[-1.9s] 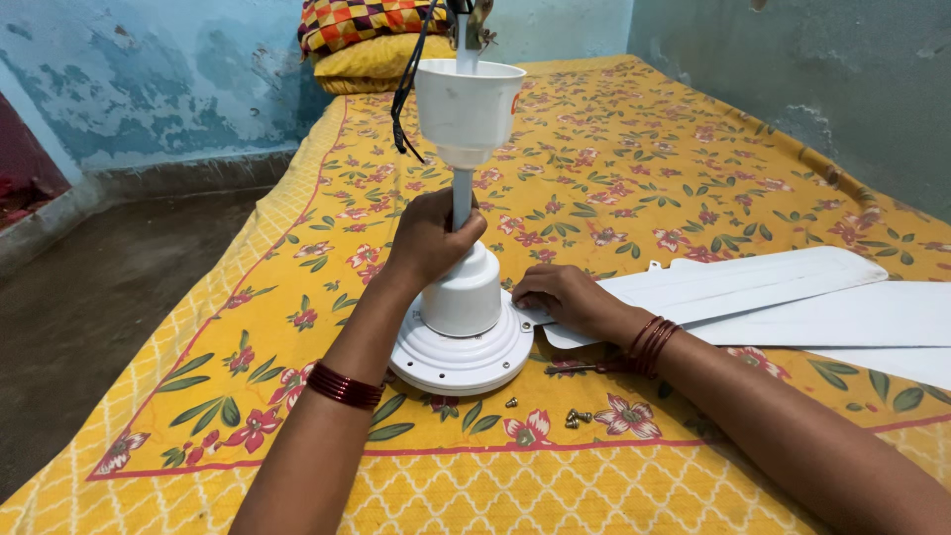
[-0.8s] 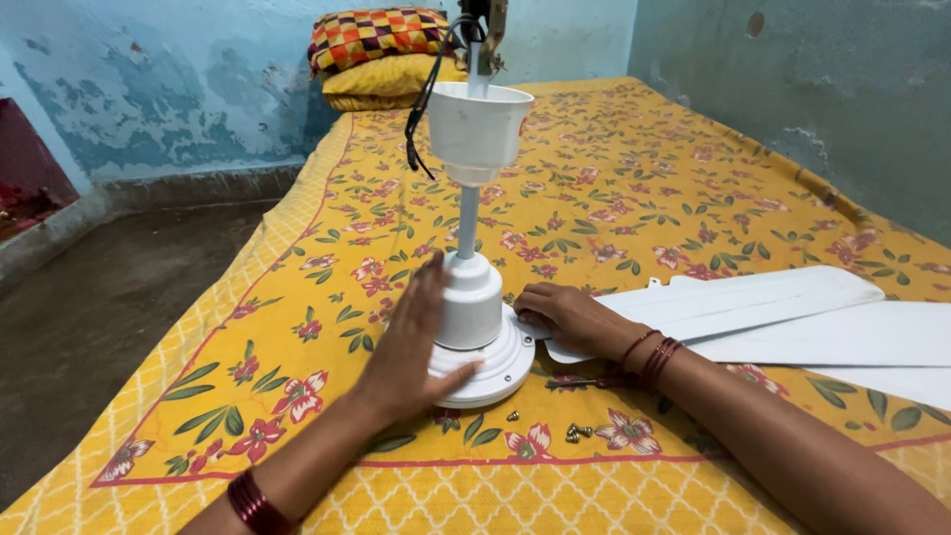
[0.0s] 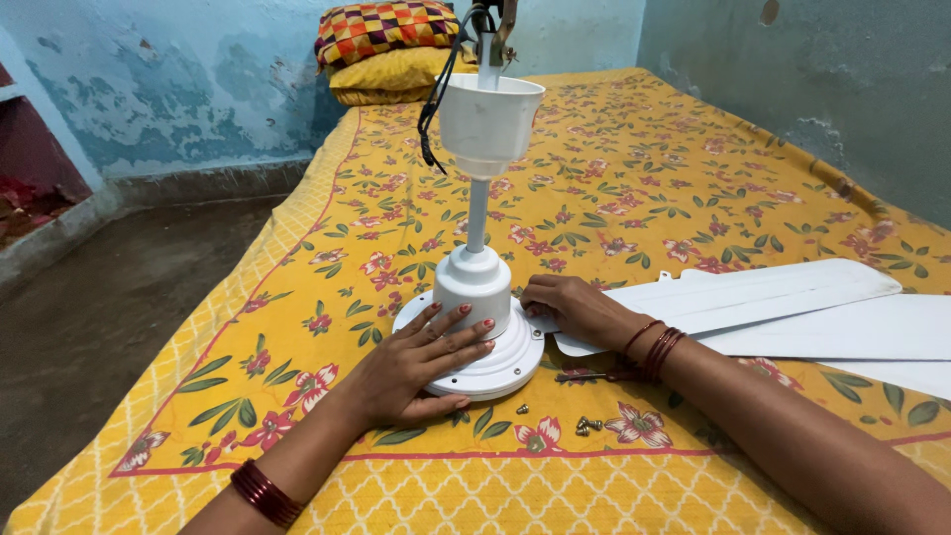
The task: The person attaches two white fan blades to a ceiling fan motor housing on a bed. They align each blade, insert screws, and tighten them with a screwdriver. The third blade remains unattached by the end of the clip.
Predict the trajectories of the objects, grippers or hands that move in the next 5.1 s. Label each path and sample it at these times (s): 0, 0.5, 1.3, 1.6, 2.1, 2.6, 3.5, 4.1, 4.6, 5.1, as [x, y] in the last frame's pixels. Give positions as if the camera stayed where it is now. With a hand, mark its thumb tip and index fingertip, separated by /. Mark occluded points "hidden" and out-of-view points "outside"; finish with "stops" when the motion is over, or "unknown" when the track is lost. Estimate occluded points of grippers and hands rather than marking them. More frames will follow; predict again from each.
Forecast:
red-handled screwdriver: [609, 374] [609, 374] [609, 374] [609, 374] [609, 374] [604, 372] [531, 273] stops
right hand: [532, 317]/[528, 305] [534, 311]/[524, 306] [535, 311]/[524, 309] [536, 309]/[527, 307] [548, 281]/[544, 270] [620, 384]/[600, 369] [547, 255]/[534, 243] stops

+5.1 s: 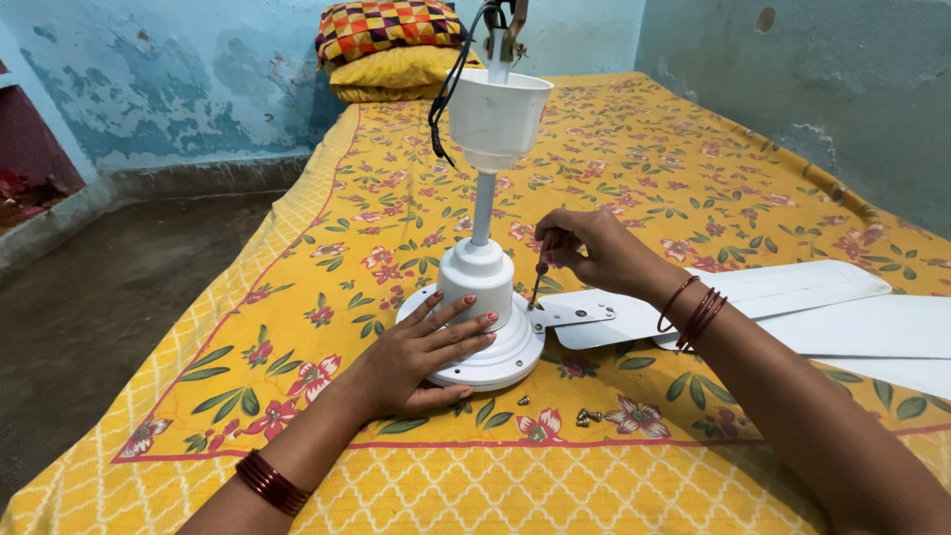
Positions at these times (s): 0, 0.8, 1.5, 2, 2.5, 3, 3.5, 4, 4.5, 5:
left hand: [470, 393]/[489, 337] [540, 262]/[532, 249] [548, 226]/[532, 227] [545, 228]/[530, 230] [539, 228]/[535, 229] [537, 253]/[544, 229] [543, 236]/[536, 216] [551, 238]/[531, 232] stops
right hand: [551, 257]/[541, 243] [537, 260]/[536, 245] [533, 282]/[525, 277] [535, 265]/[529, 274] [535, 269]/[533, 271] [537, 262]/[527, 250] [539, 262]/[529, 253] [541, 261]/[530, 245] [542, 264]/[535, 256] [542, 265]/[535, 260]

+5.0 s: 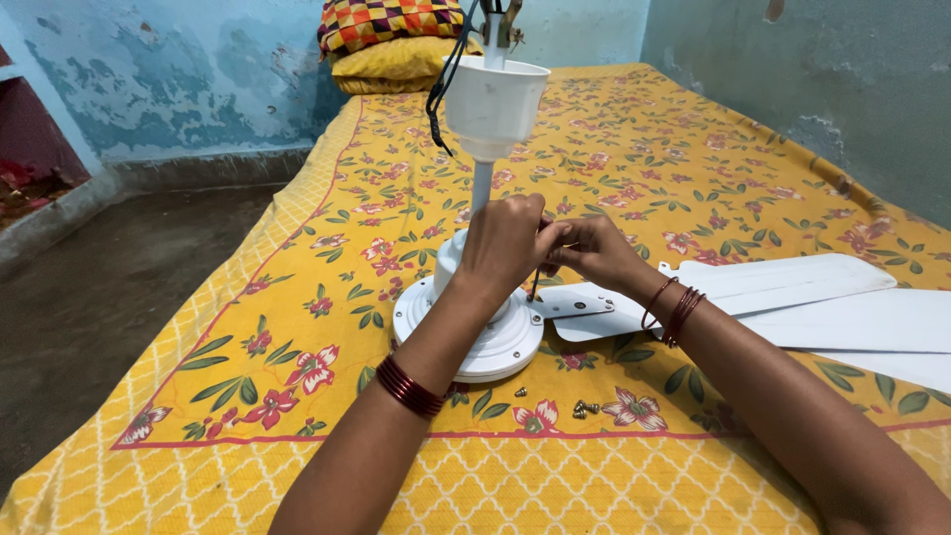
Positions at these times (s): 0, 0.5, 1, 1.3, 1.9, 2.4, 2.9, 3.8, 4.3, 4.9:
left hand: [563, 227]/[538, 222] [560, 225]/[541, 220] [552, 222]/[533, 222] [551, 228]/[534, 222] [547, 241]/[537, 223] [555, 223]/[546, 219] [556, 222]/[544, 225] [546, 219]/[541, 208] [542, 215]/[536, 215] [554, 239]/[553, 206]
right hand: [546, 254]/[539, 249] [549, 251]/[539, 244] [545, 253]/[539, 249] [543, 251]/[542, 250] [544, 247]/[530, 231] [546, 247]/[536, 241] [544, 249]/[541, 244] [540, 256]/[532, 250] stops

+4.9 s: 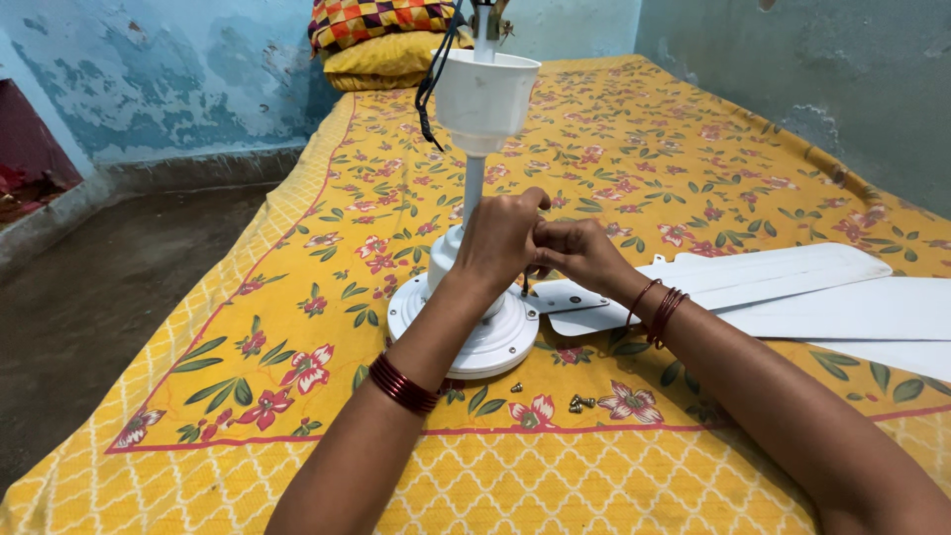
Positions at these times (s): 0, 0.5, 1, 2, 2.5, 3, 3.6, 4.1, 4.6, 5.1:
left hand: [545, 236]/[544, 203] [558, 252]/[556, 218] [545, 218]/[525, 215] [534, 229]/[530, 226] [545, 216]/[531, 212] [536, 215]/[529, 218] [540, 240]/[558, 206] [547, 218]/[530, 212] [541, 218]/[542, 213] [547, 246]/[548, 209]

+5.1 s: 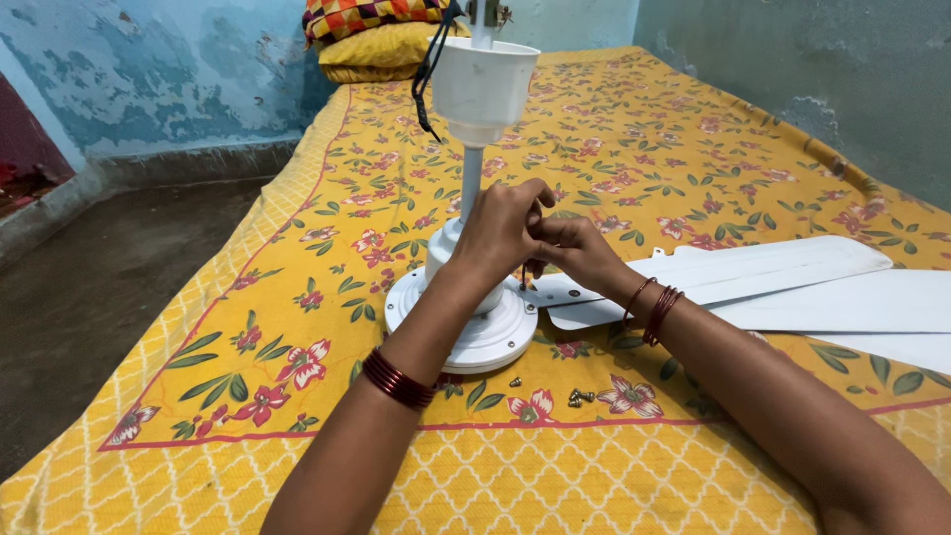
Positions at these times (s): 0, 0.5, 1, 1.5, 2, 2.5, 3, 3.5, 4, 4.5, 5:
left hand: [544, 238]/[545, 201] [546, 209]/[522, 202] [538, 202]/[520, 211] [551, 211]/[532, 206] [554, 210]/[530, 206] [538, 221]/[530, 212] [537, 234]/[528, 215] [532, 215]/[529, 209] [535, 199]/[528, 206] [546, 208]/[519, 201] [535, 206]/[519, 212]

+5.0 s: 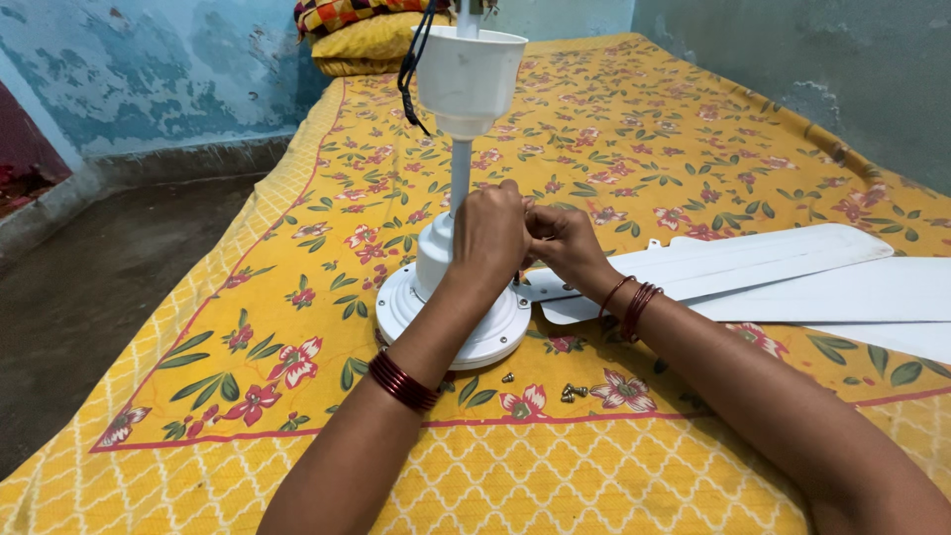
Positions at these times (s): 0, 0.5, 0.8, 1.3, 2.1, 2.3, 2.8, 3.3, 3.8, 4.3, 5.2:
left hand: [527, 200]/[511, 206] [527, 230]/[525, 205] [528, 224]/[526, 206] [536, 200]/[517, 193] [514, 214]/[524, 205] [527, 228]/[522, 210] [520, 218]/[522, 207] [536, 200]/[515, 196] [538, 233]/[525, 213] [521, 227]/[528, 211] [528, 225]/[511, 212]

